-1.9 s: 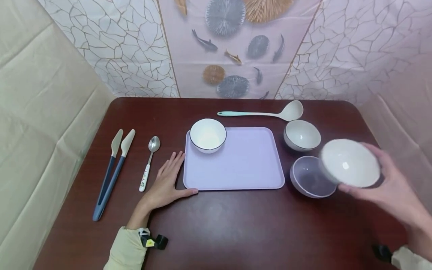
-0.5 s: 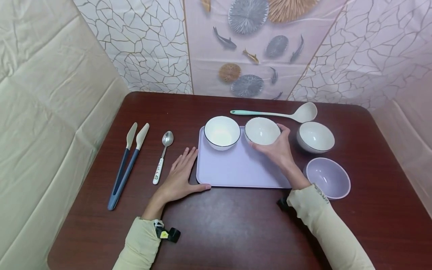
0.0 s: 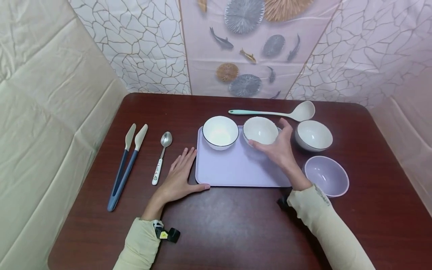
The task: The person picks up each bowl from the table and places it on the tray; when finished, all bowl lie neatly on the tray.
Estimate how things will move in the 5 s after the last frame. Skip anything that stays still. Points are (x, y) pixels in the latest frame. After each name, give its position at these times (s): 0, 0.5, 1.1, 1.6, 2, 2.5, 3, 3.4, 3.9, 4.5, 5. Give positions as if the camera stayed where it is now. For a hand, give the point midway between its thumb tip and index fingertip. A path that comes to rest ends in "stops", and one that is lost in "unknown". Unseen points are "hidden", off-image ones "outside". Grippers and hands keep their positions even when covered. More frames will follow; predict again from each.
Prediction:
purple bowl: (326, 176) (326, 176) (325, 177) (304, 183) (244, 169) (227, 167) stops
pale bowl with brown rim: (313, 137) (313, 137) (313, 137) (313, 137) (313, 137) (313, 137) (313, 137) (313, 137) (313, 137) (314, 136) (325, 148)
right hand: (271, 130) (330, 169) (330, 178) (309, 184) (251, 170) (236, 167) (232, 166) (241, 165) (329, 155) (323, 136) (331, 148)

